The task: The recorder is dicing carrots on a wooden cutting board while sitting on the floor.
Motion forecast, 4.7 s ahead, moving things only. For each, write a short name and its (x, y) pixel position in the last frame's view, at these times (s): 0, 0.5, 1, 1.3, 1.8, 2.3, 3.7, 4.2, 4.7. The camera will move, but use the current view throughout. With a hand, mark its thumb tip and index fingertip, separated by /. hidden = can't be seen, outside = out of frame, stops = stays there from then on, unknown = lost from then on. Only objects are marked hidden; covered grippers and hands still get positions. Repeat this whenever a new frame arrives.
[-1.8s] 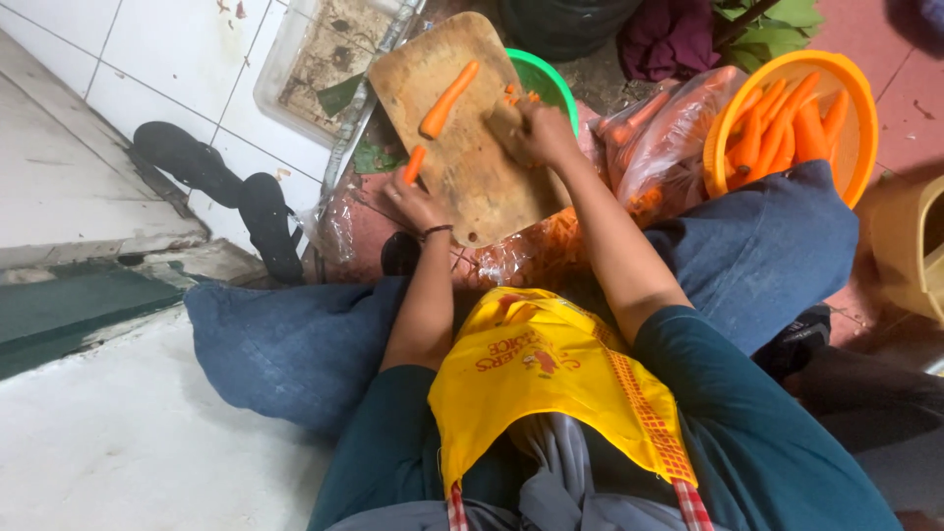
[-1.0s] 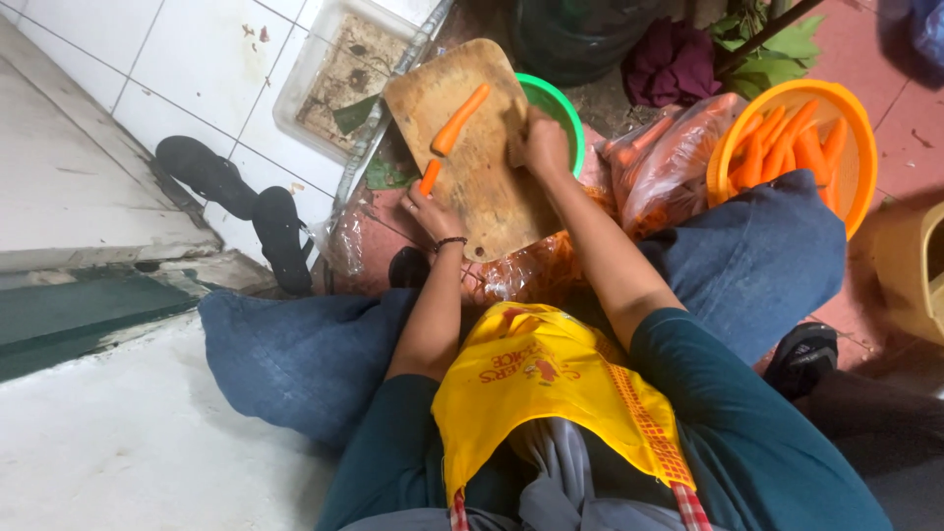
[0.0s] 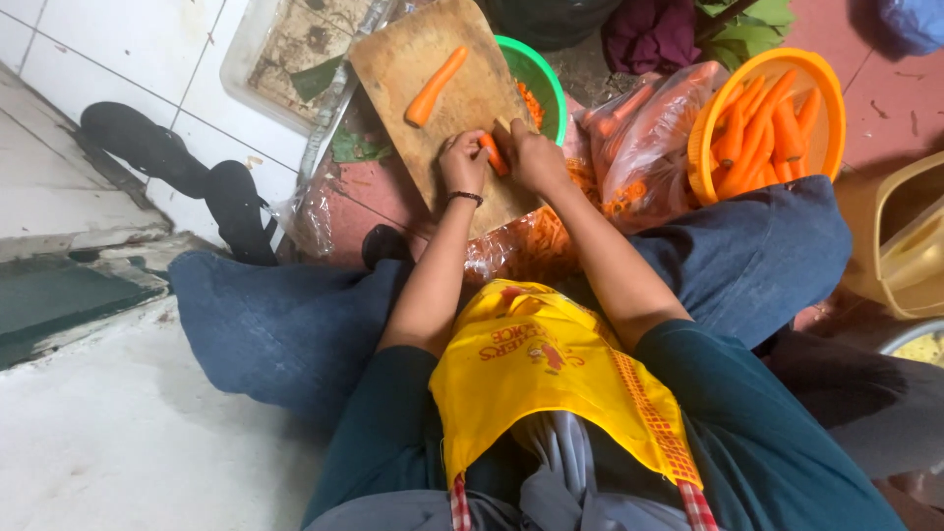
kitchen knife: (504, 136) (487, 130) (482, 128) (496, 133) (491, 126) (489, 129) (488, 127) (496, 132) (520, 126)
left hand: (488, 149)/(482, 132) (483, 146)/(482, 136) (483, 143)/(481, 136) (488, 146)/(478, 134) (480, 146)/(479, 137) (478, 144)/(476, 136) (479, 131)/(472, 139) (488, 153)/(479, 132) (472, 160)/(481, 132)
right hand: (510, 147)/(517, 135) (494, 144)/(501, 130) (490, 141)/(498, 128) (499, 144)/(512, 130) (497, 140)/(506, 130) (486, 144)/(500, 137) (496, 141)/(504, 131) (495, 143)/(509, 131) (522, 129)/(535, 130)

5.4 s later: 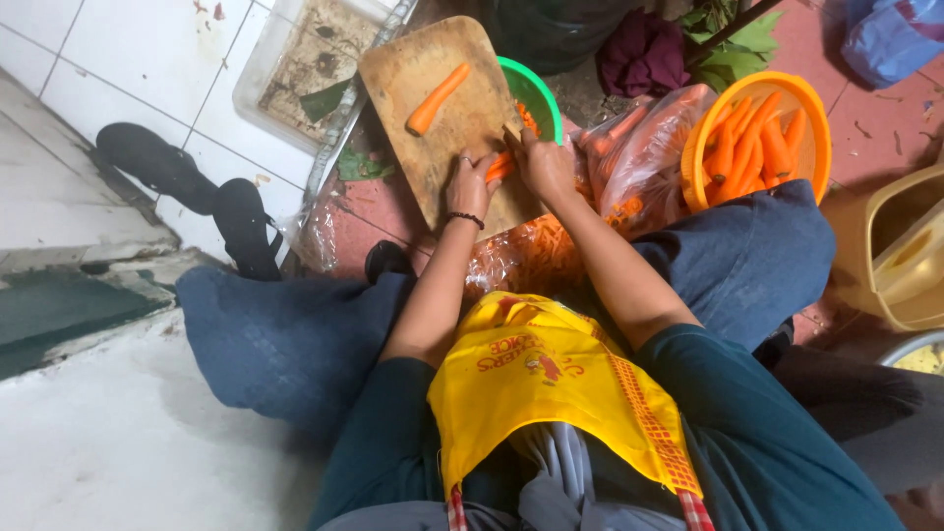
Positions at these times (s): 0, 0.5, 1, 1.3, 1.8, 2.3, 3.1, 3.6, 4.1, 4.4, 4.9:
kitchen knife: (512, 143) (501, 151) (491, 148) (488, 147) (489, 143) (479, 149) (478, 144) (475, 140) stops
short carrot piece: (499, 167) (497, 173) (489, 174) (482, 173) (474, 165) (473, 167) (464, 165) stops
left hand: (496, 182)/(495, 153) (489, 181)/(494, 159) (481, 176)/(486, 155) (480, 183)/(482, 159) (475, 178)/(476, 149) (469, 174)/(472, 155) (467, 173)/(467, 153) stops
right hand: (513, 146)/(526, 145) (512, 164)/(516, 154) (506, 162)/(510, 152) (502, 161)/(504, 153) (502, 158)/(504, 152) (490, 162)/(494, 155) (492, 157)/(494, 149) (487, 154)/(490, 145) stops

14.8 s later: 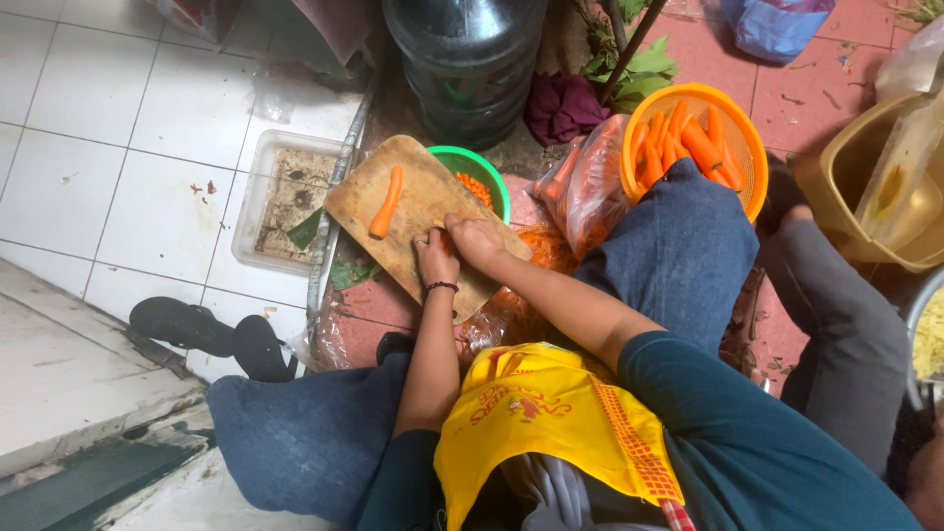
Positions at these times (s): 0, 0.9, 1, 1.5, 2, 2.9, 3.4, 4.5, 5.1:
wooden cutting board: (425, 227) (425, 227) (425, 227) (425, 227) (425, 227) (425, 227) (425, 227) (426, 246) (425, 258)
kitchen knife: (443, 224) (452, 224) (448, 224) (451, 228) (448, 228) (442, 230) (436, 236) (461, 236) (473, 223)
short carrot piece: (447, 242) (450, 242) (449, 245) (449, 249) (450, 249) (444, 248) (454, 227) (463, 210) (457, 205)
left hand: (447, 251)/(443, 234) (452, 249)/(444, 232) (452, 253)/(444, 237) (452, 255)/(444, 241) (452, 259)/(447, 242) (445, 253)/(439, 243) (443, 254)/(439, 244) (403, 282)/(398, 276) (391, 292)/(367, 281)
right hand: (457, 233)/(458, 228) (461, 230)/(466, 222) (464, 235)/(463, 226) (461, 234)/(461, 224) (458, 239)/(460, 227) (450, 238)/(452, 227) (450, 242)/(450, 231) (470, 241)/(464, 228) (476, 224)/(482, 208)

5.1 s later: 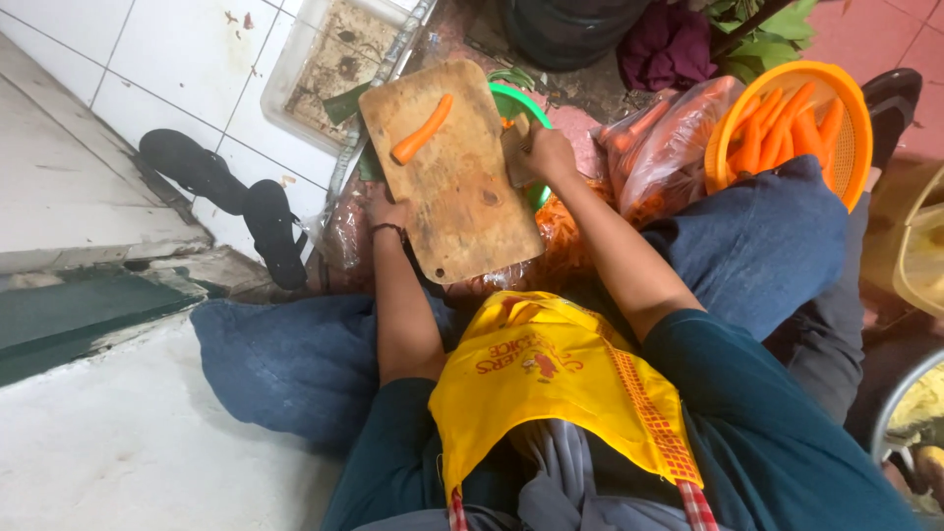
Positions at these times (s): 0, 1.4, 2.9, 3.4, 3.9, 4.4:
kitchen knife: (518, 149) (492, 149) (468, 148) (460, 155) (474, 161) (473, 158)
long peeled carrot: (425, 130) (444, 166) (437, 172) (431, 164) (448, 184) (447, 183)
left hand: (406, 199)/(383, 180) (480, 179)/(483, 158) (449, 187)/(442, 172) (454, 188)/(444, 166) (457, 170)/(452, 159) (468, 168)/(462, 164)
right hand: (521, 150)/(533, 135) (502, 159)/(507, 147) (471, 152)/(480, 144) (479, 166)/(472, 153) (484, 175)/(489, 163) (484, 170)/(488, 157)

